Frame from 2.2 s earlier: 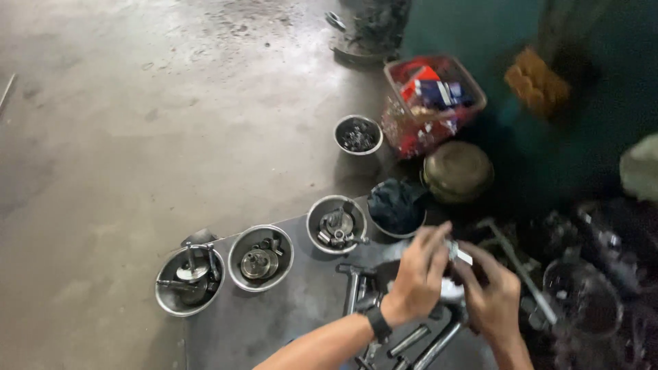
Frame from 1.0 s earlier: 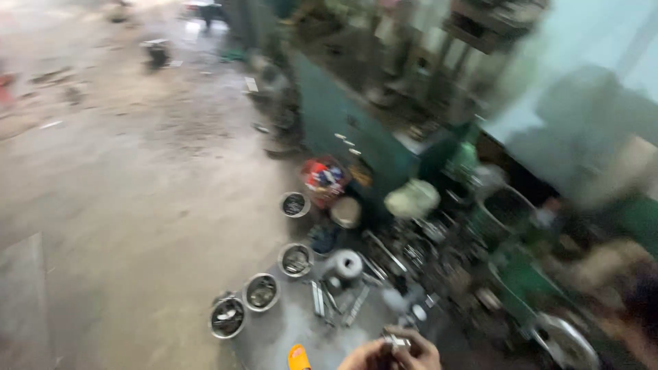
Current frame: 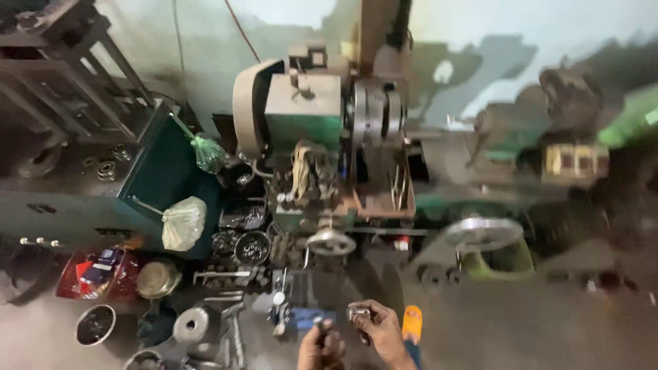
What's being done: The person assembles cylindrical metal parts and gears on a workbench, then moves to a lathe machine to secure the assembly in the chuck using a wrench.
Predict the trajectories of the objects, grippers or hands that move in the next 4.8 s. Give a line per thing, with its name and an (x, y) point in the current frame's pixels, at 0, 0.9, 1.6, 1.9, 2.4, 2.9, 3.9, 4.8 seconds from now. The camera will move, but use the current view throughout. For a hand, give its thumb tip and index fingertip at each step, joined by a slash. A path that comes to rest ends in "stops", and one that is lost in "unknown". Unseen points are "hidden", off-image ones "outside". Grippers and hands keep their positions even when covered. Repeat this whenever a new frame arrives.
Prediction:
short shiny steel pin: (359, 312) (321, 102) (323, 113) (332, 104) stops
steel connecting rod: (324, 335) (368, 241) (361, 197) (359, 151) hidden hidden hidden (419, 166)
left hand: (326, 320)/(322, 344) (373, 240)/(372, 234) (364, 194)/(365, 191) (364, 153)/(364, 150) unknown
right hand: (353, 321)/(350, 312) (314, 116)/(316, 106) (320, 132)/(316, 122) (330, 127)/(321, 107) outside outside (425, 119)/(427, 117) (430, 163)/(419, 153)

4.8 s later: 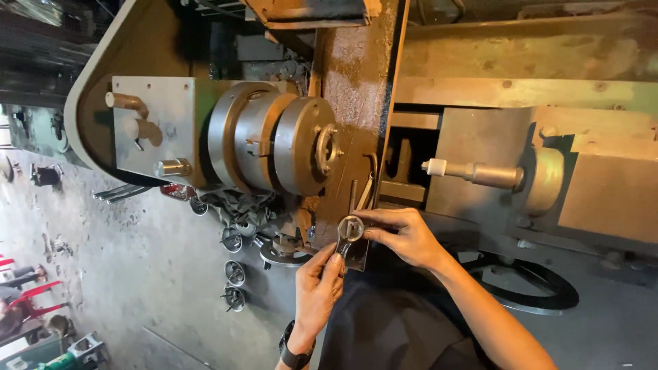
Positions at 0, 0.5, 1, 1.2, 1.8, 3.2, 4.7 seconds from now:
steel connecting rod: (347, 237) (357, 237) (359, 238) (349, 267) (307, 164) (314, 144) (312, 153)
round lathe chuck: (272, 142) (272, 142) (272, 142) (272, 142) (272, 142) (303, 125) (318, 123)
left hand: (336, 257)/(346, 247) (346, 259)/(342, 236) (347, 260)/(344, 237) (357, 274)/(353, 248) (309, 170)/(303, 153) (320, 149)/(317, 134) (315, 134)/(309, 103)
right hand: (366, 235)/(356, 212) (370, 240)/(356, 206) (372, 244)/(359, 211) (379, 236)/(368, 235) (382, 217)/(371, 223) (337, 169)/(340, 103) (339, 171)/(340, 109)

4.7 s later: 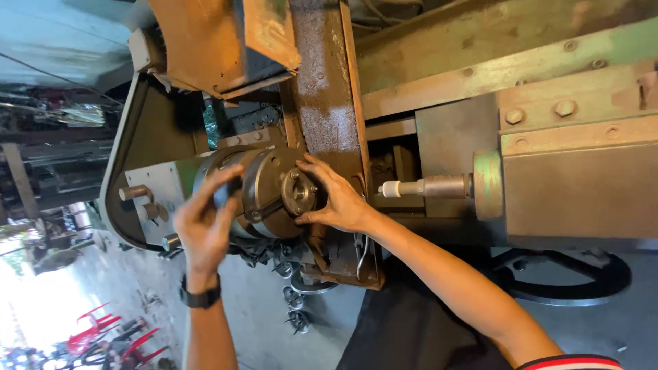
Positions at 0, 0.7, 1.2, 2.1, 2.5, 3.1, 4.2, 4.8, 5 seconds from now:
round lathe chuck: (257, 190) (253, 174) (253, 174) (253, 174) (253, 174) (253, 174) (253, 174) (262, 169) (263, 166)
left hand: (250, 203)/(241, 176) (317, 175)/(312, 161) (324, 160)/(322, 156) (325, 191)/(323, 173) (329, 190)/(329, 166) (326, 189)/(327, 155) (293, 184)/(281, 144) (228, 143)/(219, 129) (227, 139)/(216, 124)
right hand: (299, 225)/(299, 164) (310, 215)/(320, 165) (309, 210)/(321, 164) (324, 191)/(336, 146) (324, 192)/(333, 152) (345, 173)/(348, 161) (364, 188)/(368, 182) (377, 195)/(381, 179) (370, 195)/(380, 184)

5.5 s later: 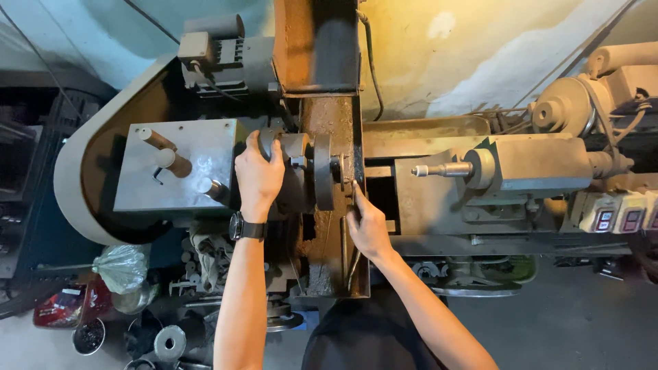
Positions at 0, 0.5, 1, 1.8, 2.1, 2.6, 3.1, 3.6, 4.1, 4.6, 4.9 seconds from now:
round lathe chuck: (298, 172) (300, 170) (296, 168) (297, 171) (295, 171) (295, 172) (296, 165) (295, 163) (296, 165) (296, 178) (282, 180)
small steel wrench: (355, 197) (347, 188) (354, 201) (346, 191) (344, 189) (350, 188) (343, 185) (347, 202) (347, 209) (378, 217) (378, 217)
dark metal bar: (343, 242) (343, 242) (343, 242) (343, 242) (343, 242) (343, 242) (343, 242) (343, 242) (341, 237) (339, 234) (361, 235)
left hand: (276, 141)/(255, 132) (279, 142)/(260, 131) (274, 184)/(252, 166) (274, 149)/(256, 135) (272, 162)/(253, 146) (271, 172)/(246, 154) (272, 157)/(252, 142) (273, 156)/(254, 141) (274, 157)/(257, 144) (280, 142)/(258, 135) (279, 135)/(260, 145)
right hand: (351, 212)/(356, 183) (349, 211)/(351, 183) (353, 201)/(354, 184) (346, 208)/(348, 185) (348, 205)/(348, 186) (349, 201)/(350, 183) (342, 205)/(343, 185) (343, 209)/(353, 201) (334, 236)/(340, 224) (340, 262)/(334, 261) (367, 246)/(354, 236)

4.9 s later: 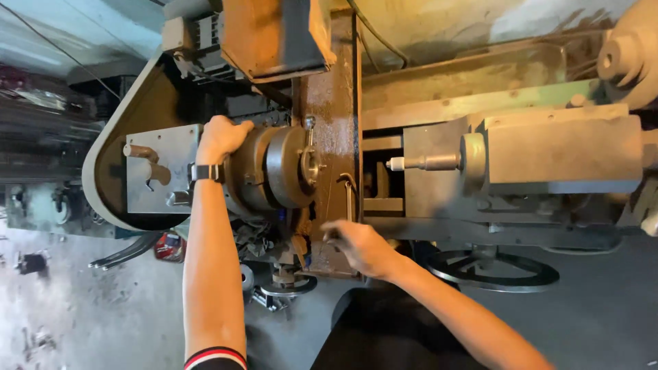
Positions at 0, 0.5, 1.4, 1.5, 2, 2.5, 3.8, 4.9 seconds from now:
round lathe chuck: (269, 169) (259, 166) (258, 180) (257, 180) (261, 173) (268, 180) (263, 169) (272, 174)
dark metal bar: (334, 238) (359, 203) (358, 209) (358, 210) (359, 211) (361, 197) (360, 98) hidden
left hand: (251, 127)/(236, 138) (268, 228)/(251, 220) (237, 133)/(224, 126) (236, 130)/(224, 127) (241, 209)/(221, 205) (224, 153)/(210, 141) (241, 205)/(220, 202) (245, 131)/(229, 131)
right hand: (339, 250)/(325, 239) (348, 210)/(349, 205) (349, 213)/(349, 211) (347, 214)/(348, 212) (349, 215)/(349, 212) (352, 201)/(352, 199) (352, 90)/(351, 100) (353, 241)/(342, 238)

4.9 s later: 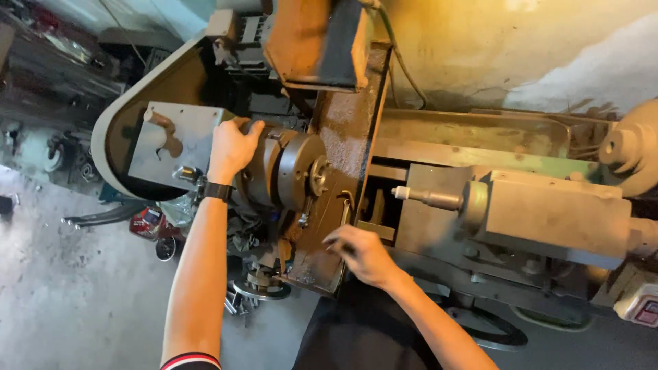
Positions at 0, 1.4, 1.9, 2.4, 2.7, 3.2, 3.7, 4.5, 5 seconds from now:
round lathe chuck: (280, 168) (252, 149) stops
small chrome handwheel: (262, 288) (278, 259) (282, 268) (276, 270) (285, 269) (281, 270) (257, 270) stops
large spoked handwheel: (475, 324) (475, 324) (475, 324) (475, 324) (475, 324) (475, 324) (475, 324) (465, 280) (484, 307)
left hand: (262, 124)/(247, 122) (243, 257)/(252, 260) (257, 283)/(257, 279) (264, 289)/(267, 290) (280, 281)/(284, 276) (277, 292)/(279, 289) (261, 271)/(263, 265) (469, 302)/(466, 285) (422, 274)/(423, 263)
right hand: (344, 240)/(335, 235) (285, 284)/(286, 280) (258, 281)/(260, 277) (257, 274)/(259, 269) (259, 277)/(260, 271) (263, 276)/(265, 271) (294, 268)/(297, 262) (452, 298)/(455, 296) (412, 302)/(420, 301)

